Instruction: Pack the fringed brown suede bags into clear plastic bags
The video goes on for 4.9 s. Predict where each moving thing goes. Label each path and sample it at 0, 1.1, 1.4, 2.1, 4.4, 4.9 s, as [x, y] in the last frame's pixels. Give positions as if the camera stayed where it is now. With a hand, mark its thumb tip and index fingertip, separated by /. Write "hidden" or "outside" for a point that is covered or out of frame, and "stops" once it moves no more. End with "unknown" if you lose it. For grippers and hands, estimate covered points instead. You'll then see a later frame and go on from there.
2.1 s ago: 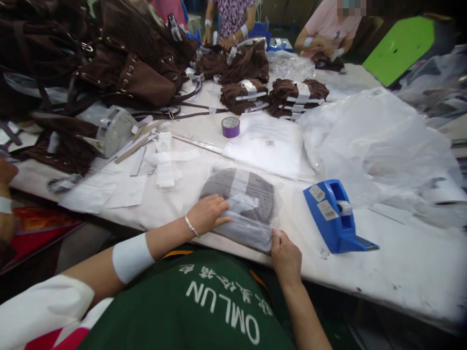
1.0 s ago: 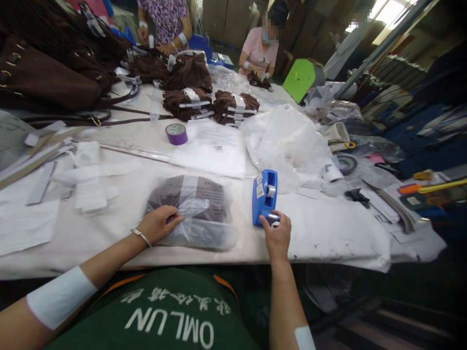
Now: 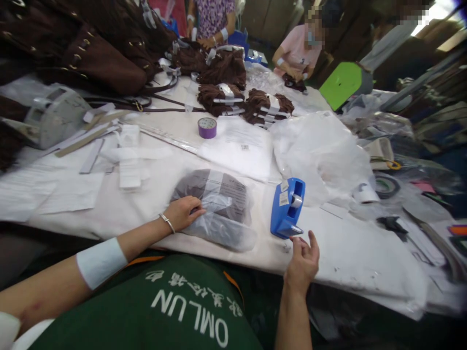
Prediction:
right hand: [301, 236]/[316, 230] [230, 208]/[238, 188] [230, 204]/[228, 207] [193, 205]/[200, 200] unknown

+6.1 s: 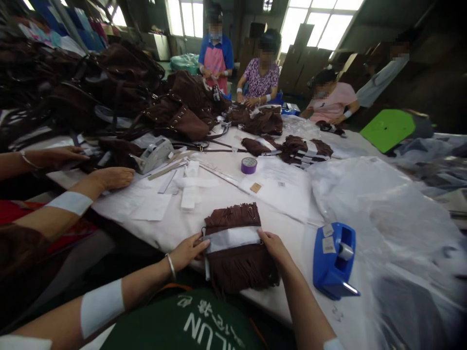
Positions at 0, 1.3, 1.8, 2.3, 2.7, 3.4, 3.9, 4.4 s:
fringed brown suede bag with white band: [237, 247] [240, 226] [242, 243] [245, 247] [248, 248] [242, 253] stops
left hand: [208, 241]/[209, 236] [245, 252]/[256, 245] [248, 286]/[257, 280] [253, 272]/[262, 259] [254, 242]/[258, 237] [258, 223]/[261, 218] [267, 205]/[267, 208] [267, 205]/[265, 204]
right hand: [259, 230]/[258, 240] [290, 251]/[281, 252] [266, 266]/[263, 246] [268, 230]/[270, 214] [276, 229]/[277, 228] [275, 241]/[268, 225] [301, 251]/[300, 245] [305, 246]/[304, 240]

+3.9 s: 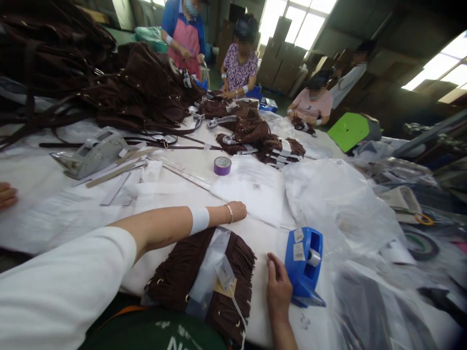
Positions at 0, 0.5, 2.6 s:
clear plastic bag with barcode: [252, 190] [250, 187] [225, 237]
left hand: [240, 212]/[240, 215] [239, 213]/[237, 212] [197, 228]/[199, 234]

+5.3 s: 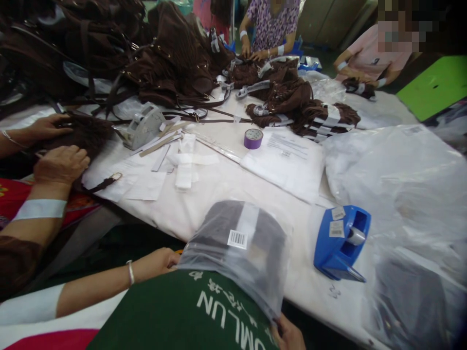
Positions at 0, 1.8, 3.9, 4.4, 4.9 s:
fringed brown suede bag with white band: [239, 248] hidden [270, 200] hidden hidden
clear plastic bag with barcode: [235, 258] [245, 228] [267, 206] hidden hidden
small white packet: hidden hidden hidden [409, 201] [433, 215]
left hand: [190, 266]/[188, 277] [184, 257]/[191, 264] [276, 231]/[283, 225] unknown

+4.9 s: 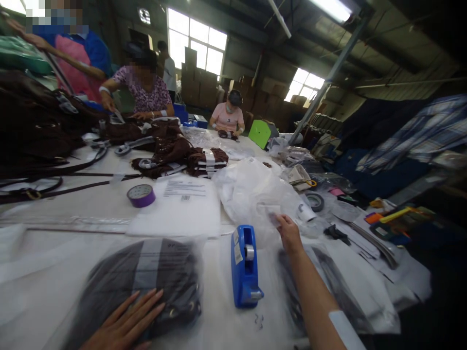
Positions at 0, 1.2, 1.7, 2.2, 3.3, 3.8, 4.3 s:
fringed brown suede bag with white band: hidden [122, 318] [122, 318] [122, 318] [135, 304] [109, 300] [109, 300]
clear plastic bag with barcode: hidden outside outside [115, 338] [119, 330] [108, 302] [123, 349]
small white packet: [273, 216] outside outside [137, 289] hidden hidden [118, 330]
right hand: [277, 214]/[274, 217] outside outside [121, 309]/[145, 274] outside/[118, 342] unknown

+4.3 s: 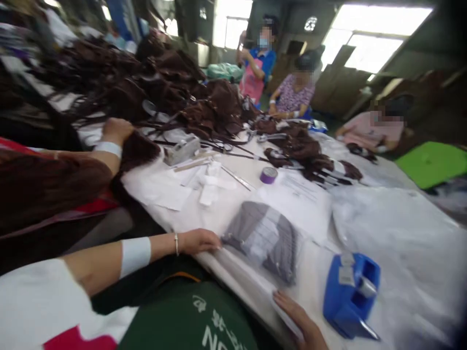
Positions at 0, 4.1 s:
fringed brown suede bag with white band: [263, 241] [249, 223]
clear plastic bag with barcode: [259, 251] [251, 224]
left hand: [220, 250]/[222, 254] [233, 223]/[232, 220]
right hand: [288, 324]/[277, 303] [241, 213]/[243, 214]

